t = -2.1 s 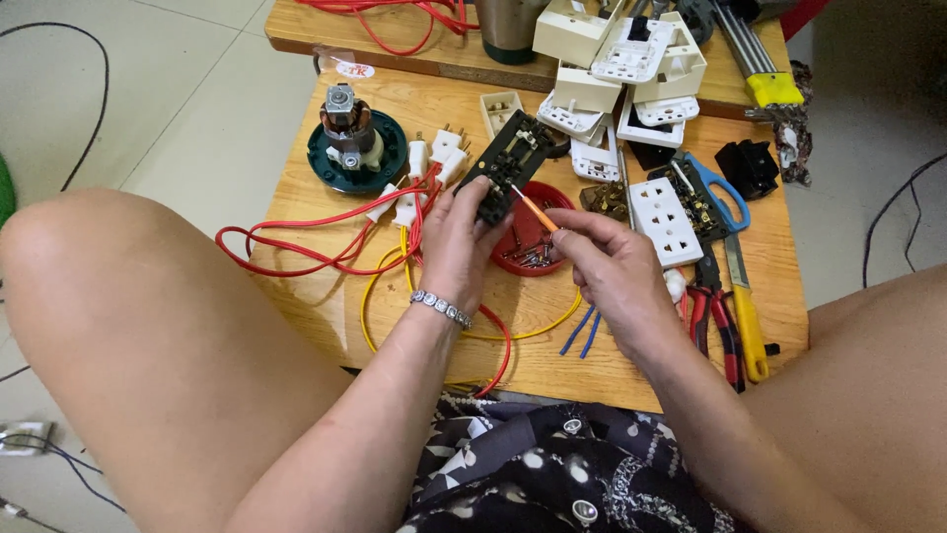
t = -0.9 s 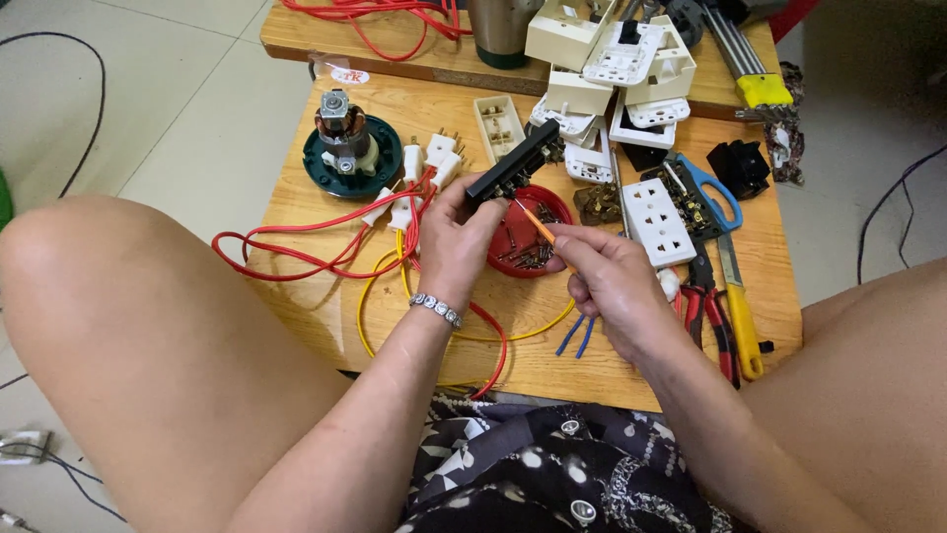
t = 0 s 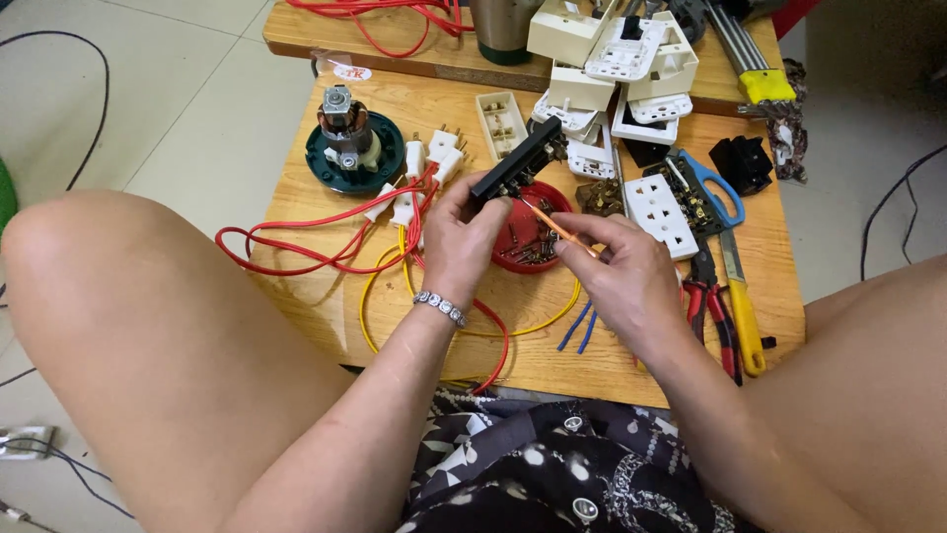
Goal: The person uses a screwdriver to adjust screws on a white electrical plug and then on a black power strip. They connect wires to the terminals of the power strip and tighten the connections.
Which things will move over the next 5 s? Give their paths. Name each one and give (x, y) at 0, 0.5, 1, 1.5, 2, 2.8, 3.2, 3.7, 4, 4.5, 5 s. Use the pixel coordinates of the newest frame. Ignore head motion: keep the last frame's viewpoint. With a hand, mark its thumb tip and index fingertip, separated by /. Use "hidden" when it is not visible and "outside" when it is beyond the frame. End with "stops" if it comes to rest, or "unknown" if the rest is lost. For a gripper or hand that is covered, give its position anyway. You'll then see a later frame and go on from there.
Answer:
black power strip socket block: (518, 161) (512, 161) (515, 160) (518, 165) (521, 163) (521, 160) (519, 160) (515, 158) (512, 158) (556, 165) (568, 177)
orange screwdriver: (565, 234) (563, 233) (561, 227) (558, 230) (568, 227) (573, 246) (565, 232) (564, 227) (566, 228) (609, 208) (611, 208)
left hand: (508, 205)/(502, 179) (505, 200)/(499, 182) (508, 201)/(502, 180) (510, 204)/(502, 182) (511, 204)/(502, 181) (505, 204)/(498, 170) (506, 211)/(501, 170) (508, 210)/(502, 170) (505, 210)/(496, 173) (553, 218)/(536, 183) (567, 226)/(549, 187)
right hand: (563, 249)/(563, 221) (565, 252)/(558, 219) (570, 242)/(567, 225) (582, 254)/(570, 232) (586, 241)/(577, 214) (577, 235)/(555, 237) (564, 252)/(565, 228) (573, 248)/(570, 225) (575, 250)/(572, 219) (577, 216)/(575, 220) (576, 216)/(579, 216)

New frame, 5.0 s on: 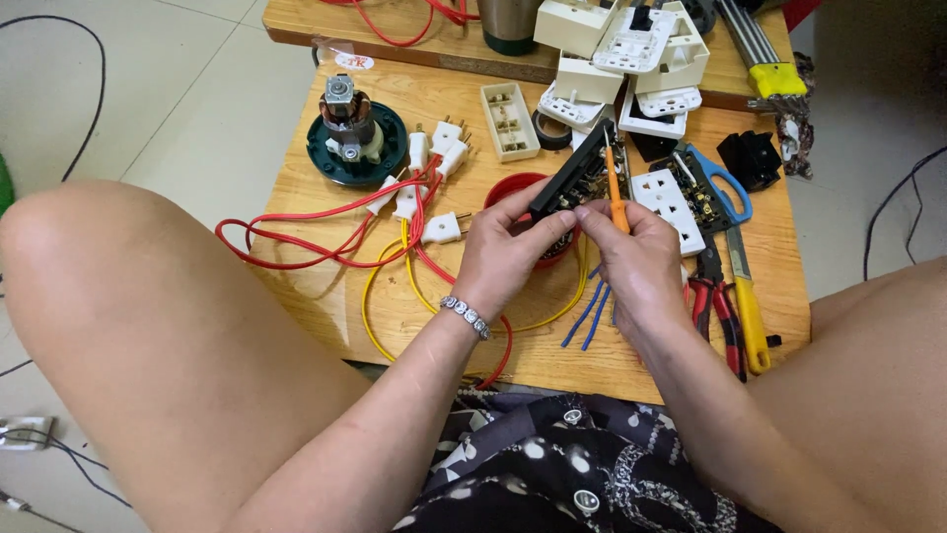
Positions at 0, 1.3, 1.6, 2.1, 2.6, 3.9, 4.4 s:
black power strip socket block: (574, 172) (506, 151) (506, 152) (513, 153) (517, 158) stops
orange screwdriver: (617, 204) (555, 223) (552, 225) (550, 227) (567, 248) (562, 223) (560, 223)
left hand: (573, 222)/(554, 182) (497, 186)/(485, 167) (497, 190)/(487, 169) (500, 193)/(495, 170) (503, 198)/(500, 171) (509, 200)/(506, 175) (508, 199)/(507, 176)
right hand: (581, 212)/(584, 212) (560, 242)/(555, 213) (559, 246)/(550, 218) (563, 235)/(553, 220) (568, 230)/(554, 230) (574, 238)/(564, 220) (579, 243)/(559, 219)

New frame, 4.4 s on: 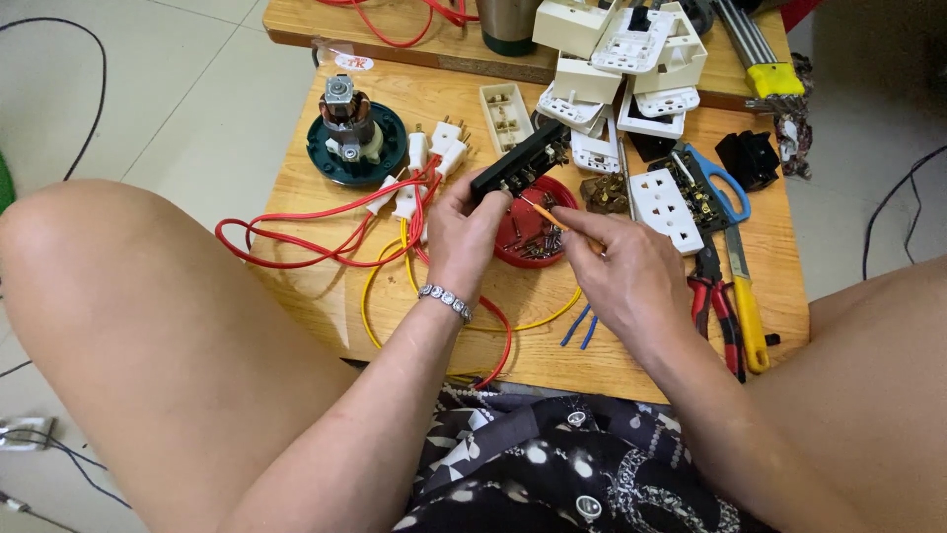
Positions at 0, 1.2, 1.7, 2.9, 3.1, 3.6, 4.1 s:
black power strip socket block: (521, 160) (509, 145) (502, 151) (481, 165) (509, 172) (546, 182) (553, 183)
orange screwdriver: (559, 224) (597, 237) (595, 237) hidden hidden hidden hidden
left hand: (508, 200)/(506, 176) (465, 165)/(476, 168) (462, 175)/(478, 182) (486, 173)/(468, 161) (513, 183)/(492, 167) (552, 217)/(527, 183) (557, 217)/(532, 185)
right hand: (578, 243)/(558, 220) (594, 248)/(599, 219) (593, 253)/(598, 222) (600, 247)/(602, 225) (590, 222)/(588, 217) (583, 211)/(570, 219) (594, 207)/(583, 216)

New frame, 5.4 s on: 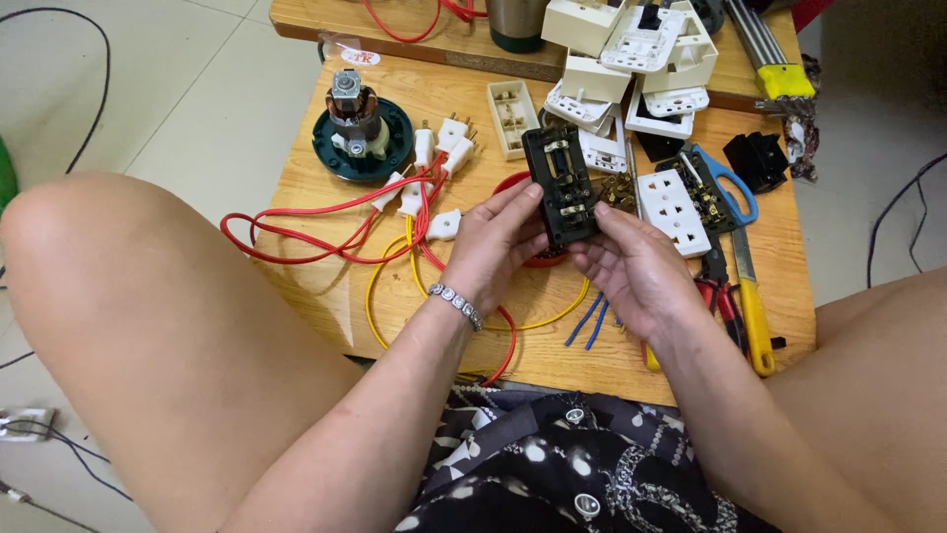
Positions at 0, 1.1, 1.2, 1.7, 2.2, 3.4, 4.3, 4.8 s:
black power strip socket block: (562, 184) (525, 184) (524, 184) (527, 184) (527, 180) (502, 144) (544, 161) (549, 167)
left hand: (537, 193)/(538, 182) (514, 193)/(512, 189) (513, 193)/(511, 189) (516, 195)/(513, 192) (521, 191)/(516, 184) (475, 165)/(460, 148) (509, 173)/(490, 166) (514, 174)/(499, 172)
right hand: (602, 206)/(588, 212) (637, 254)/(630, 248) (634, 259)/(625, 258) (599, 257)/(600, 249) (615, 215)/(612, 210) (567, 228)/(577, 202) (564, 229)/(569, 207) (561, 229)/(566, 210)

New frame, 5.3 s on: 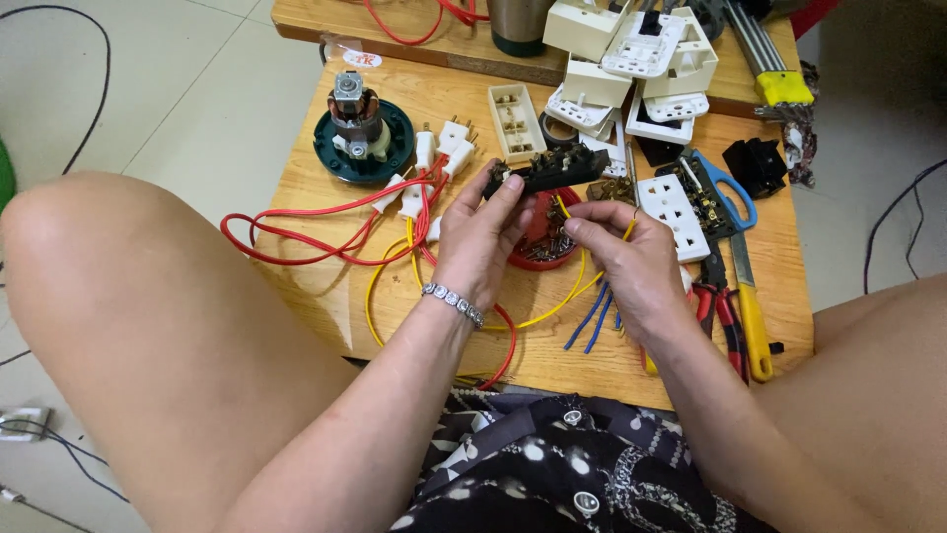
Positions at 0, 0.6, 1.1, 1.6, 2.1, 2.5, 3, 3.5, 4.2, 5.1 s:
black power strip socket block: (549, 170) (558, 186) (558, 192) (547, 188) (512, 164) (528, 170) (553, 188) stops
yellow wire: (550, 312) (550, 312) (541, 305) (540, 305) (527, 293) (528, 294) (540, 300) stops
left hand: (517, 177)/(491, 171) (529, 189)/(505, 165) (528, 190)/(524, 196) (536, 191)/(532, 203) (507, 175)/(506, 184) (526, 185)/(522, 187) (559, 213)/(555, 210) (549, 212)/(544, 208) stops
right hand: (564, 231)/(570, 214) (568, 225)/(575, 214) (561, 228)/(583, 214) (558, 234)/(579, 213) (595, 222)/(593, 218) (603, 213)/(607, 199) (577, 217)/(583, 197) (580, 223)/(580, 211) (573, 226)/(578, 211) (574, 236)/(574, 228)

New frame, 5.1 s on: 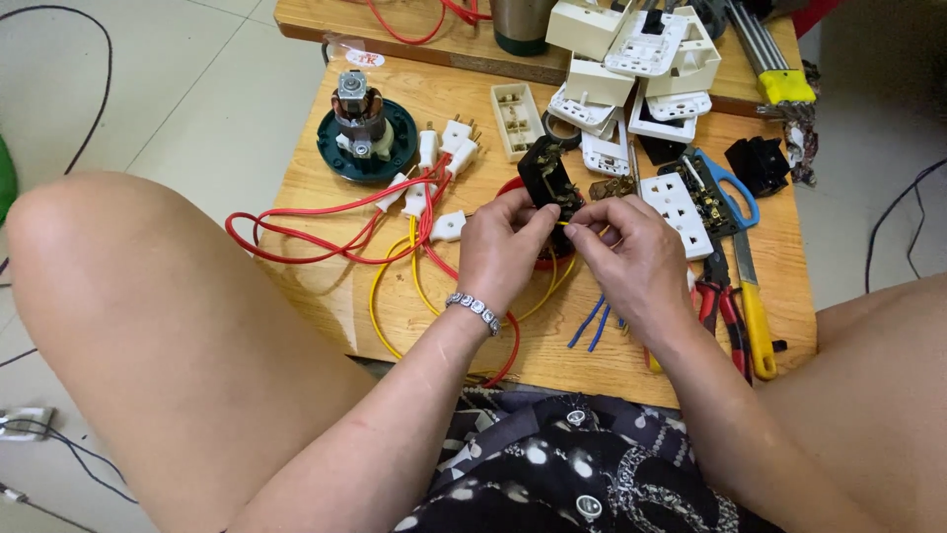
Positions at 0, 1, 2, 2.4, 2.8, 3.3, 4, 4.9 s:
right hand: (575, 234)/(575, 226) (584, 227)/(580, 222) (587, 225)/(584, 225) (588, 222)/(587, 219) (597, 213)/(592, 213) (590, 215)/(589, 214) stops

